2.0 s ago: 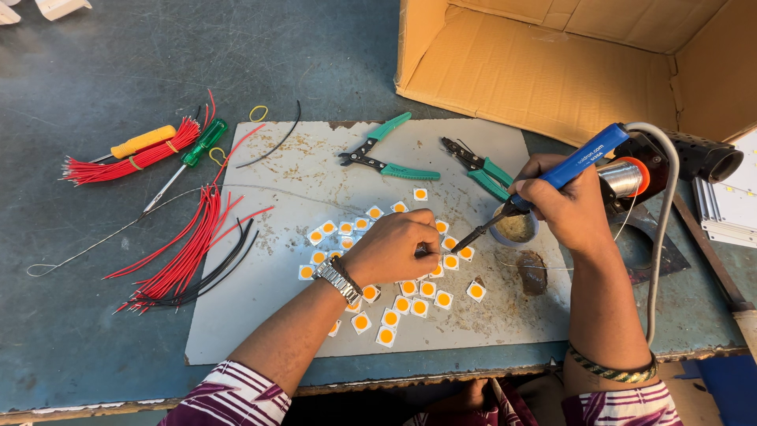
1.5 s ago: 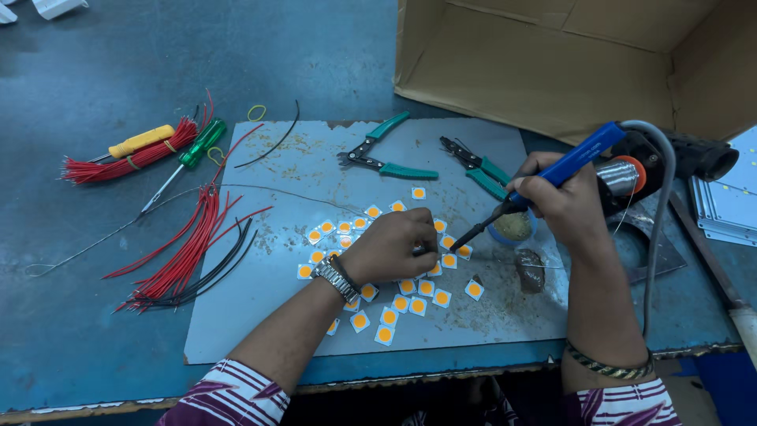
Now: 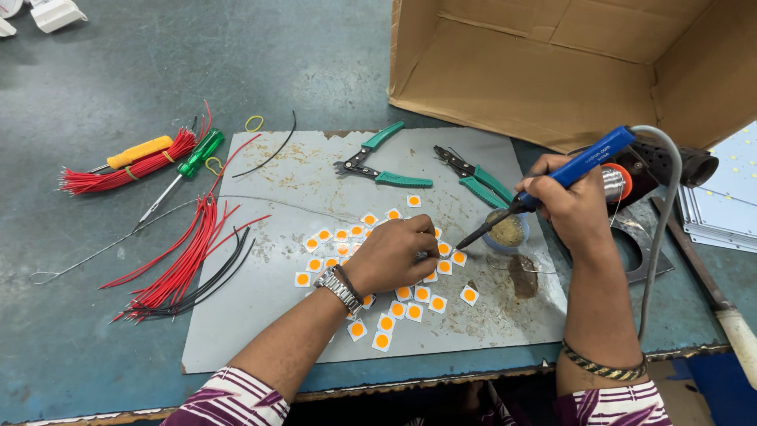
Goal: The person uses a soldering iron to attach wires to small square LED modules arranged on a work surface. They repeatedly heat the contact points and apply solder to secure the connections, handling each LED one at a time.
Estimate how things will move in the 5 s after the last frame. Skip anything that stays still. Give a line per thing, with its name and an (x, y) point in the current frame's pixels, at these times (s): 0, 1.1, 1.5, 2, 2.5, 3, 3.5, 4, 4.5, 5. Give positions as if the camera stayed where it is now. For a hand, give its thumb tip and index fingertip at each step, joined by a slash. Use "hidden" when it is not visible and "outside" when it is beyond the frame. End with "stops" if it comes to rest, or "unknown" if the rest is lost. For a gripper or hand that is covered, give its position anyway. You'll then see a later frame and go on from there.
blue soldering iron: (546, 188) (551, 196) (542, 198) (555, 194) (557, 200) (547, 207) (543, 207) (543, 200) (535, 202) (536, 202)
long twisted solder wire: (239, 196) (246, 199) (247, 198) (253, 198) (255, 196) (256, 197) (256, 196) (245, 190) stops
left hand: (433, 261)/(432, 257) (439, 272)/(441, 269) (438, 272)/(439, 268) (441, 282)/(439, 278) (443, 292)/(438, 289) (444, 293)/(439, 290) (445, 291)/(437, 289) (431, 280)/(423, 278) stops
right hand: (536, 184)/(529, 188) (540, 191)/(536, 196) (532, 195)/(525, 202) (544, 190)/(539, 196) (546, 197)/(542, 204) (537, 208)/(531, 216) (526, 210)/(523, 216) (529, 199)/(524, 205) (521, 205)/(514, 209) (521, 204)/(516, 208)

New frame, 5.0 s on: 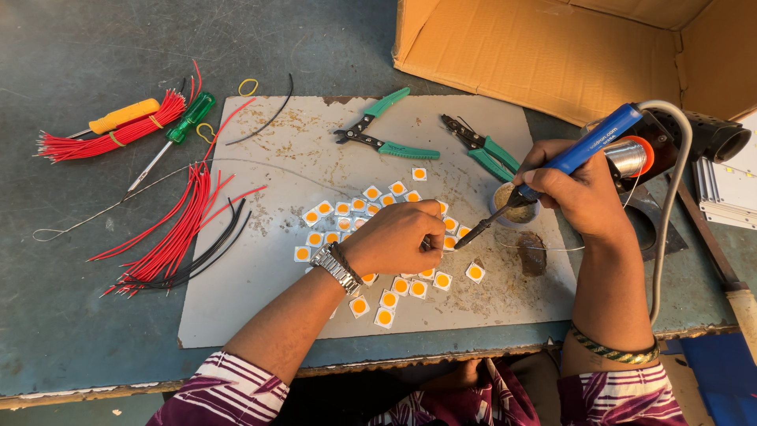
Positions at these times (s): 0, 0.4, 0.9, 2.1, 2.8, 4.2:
blue soldering iron: (548, 176) (558, 169) (541, 175) (548, 175) (544, 177) (526, 188)
long twisted solder wire: (239, 160) (237, 158) (230, 159) (237, 163) (222, 159) (220, 161)
left hand: (434, 253)/(428, 252) (433, 247)/(426, 244) (426, 241)/(418, 240) (440, 251)/(431, 251) (424, 246)/(419, 242) (412, 256)/(405, 250)
right hand: (532, 178)/(526, 182) (543, 168)/(536, 170) (525, 173)/(518, 175) (534, 178)/(526, 182) (530, 175)/(524, 177) (507, 190)/(502, 192)

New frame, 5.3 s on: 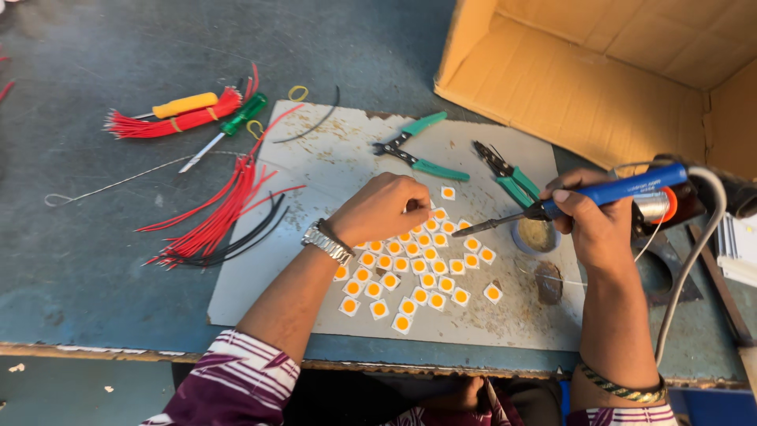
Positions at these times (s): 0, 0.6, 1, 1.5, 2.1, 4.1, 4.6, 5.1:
blue soldering iron: (570, 204) (581, 258) (546, 263) (554, 256) (550, 259) hidden hidden hidden
long twisted solder wire: (237, 154) (215, 151) (218, 152) (221, 152) (204, 150) (249, 145) (214, 153) (239, 161)
left hand: (429, 215)/(419, 211) (415, 146)/(412, 149) (417, 152)/(414, 154) (425, 157)/(418, 160) (406, 130)/(397, 133) (460, 132)/(445, 142) (423, 147)/(413, 149) (453, 200)/(460, 188)
right hand: (561, 197)/(551, 197) (571, 266)/(589, 236) (528, 267)/(547, 243) (535, 261)/(554, 237) (527, 265)/(547, 240) unknown

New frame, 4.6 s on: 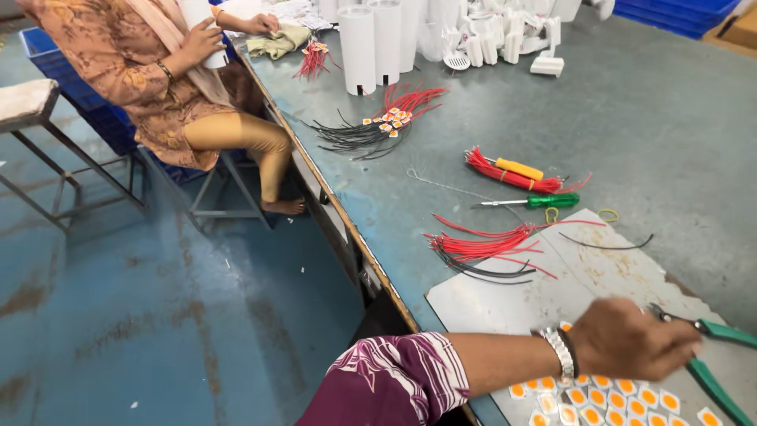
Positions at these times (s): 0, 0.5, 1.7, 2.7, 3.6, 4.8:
long twisted solder wire: (503, 206) (523, 225) (549, 243) (543, 235) (552, 248) (557, 245)
left hand: (705, 352)/(688, 344) outside outside outside outside outside

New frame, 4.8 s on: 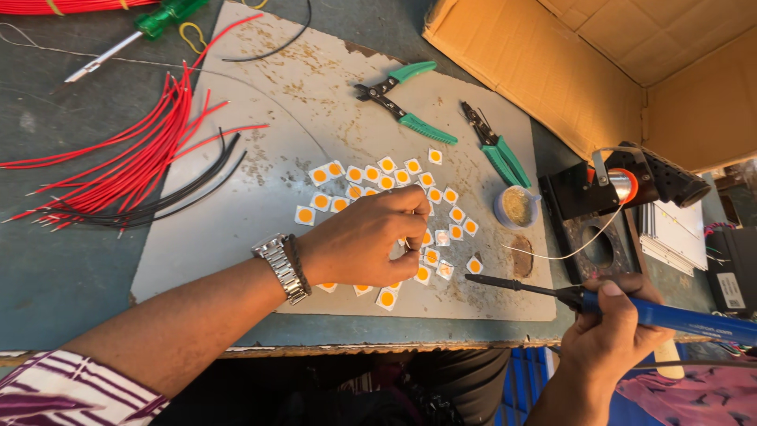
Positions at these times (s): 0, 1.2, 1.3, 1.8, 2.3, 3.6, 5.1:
blue soldering iron: (613, 305) (595, 289) (602, 295) (593, 298) (581, 294) (590, 289) (582, 262)
long twisted solder wire: (234, 78) (237, 79) (236, 78) (242, 71) (245, 71) (252, 67) (241, 69)
left hand: (414, 260)/(403, 254) (411, 260)/(401, 257) (409, 259)/(399, 253) (396, 254)/(385, 245) (393, 253)/(383, 246) (394, 243)/(385, 236) (397, 227)/(387, 220)
right hand: (613, 290)/(601, 298) (590, 271)/(574, 285) (601, 276)/(587, 289) (588, 281)/(575, 289) (576, 277)/(566, 286) (585, 271)/(570, 283) (575, 240)/(566, 254)

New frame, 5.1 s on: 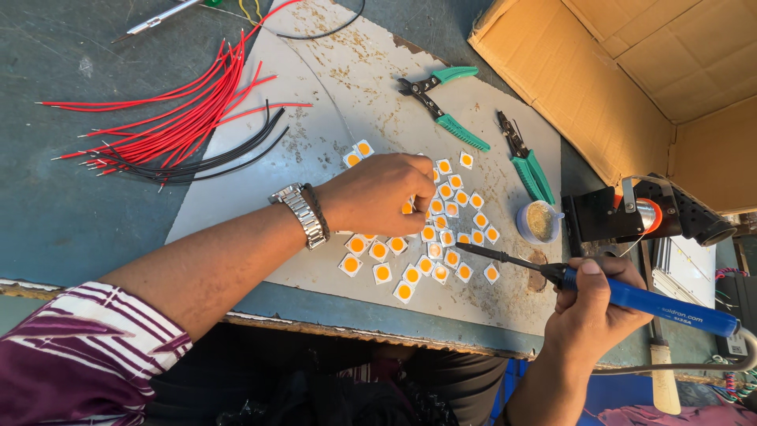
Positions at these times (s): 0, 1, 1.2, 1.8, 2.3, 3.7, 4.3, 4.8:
blue soldering iron: (597, 285) (587, 263) (581, 261) (593, 259) (565, 247) (574, 265) (566, 248) (585, 269)
left hand: (417, 224)/(407, 216) (416, 219)/(409, 214) (414, 220)/(408, 216) (416, 212)/(406, 206) (408, 209)/(395, 199) (413, 224)/(409, 219) stops
right hand: (593, 262)/(582, 275) (585, 241)/(571, 250) (576, 240)/(563, 248) (592, 236)/(577, 245) (559, 224)/(550, 232) (572, 245)/(559, 252) (554, 225)/(547, 234) (580, 248)/(570, 255)

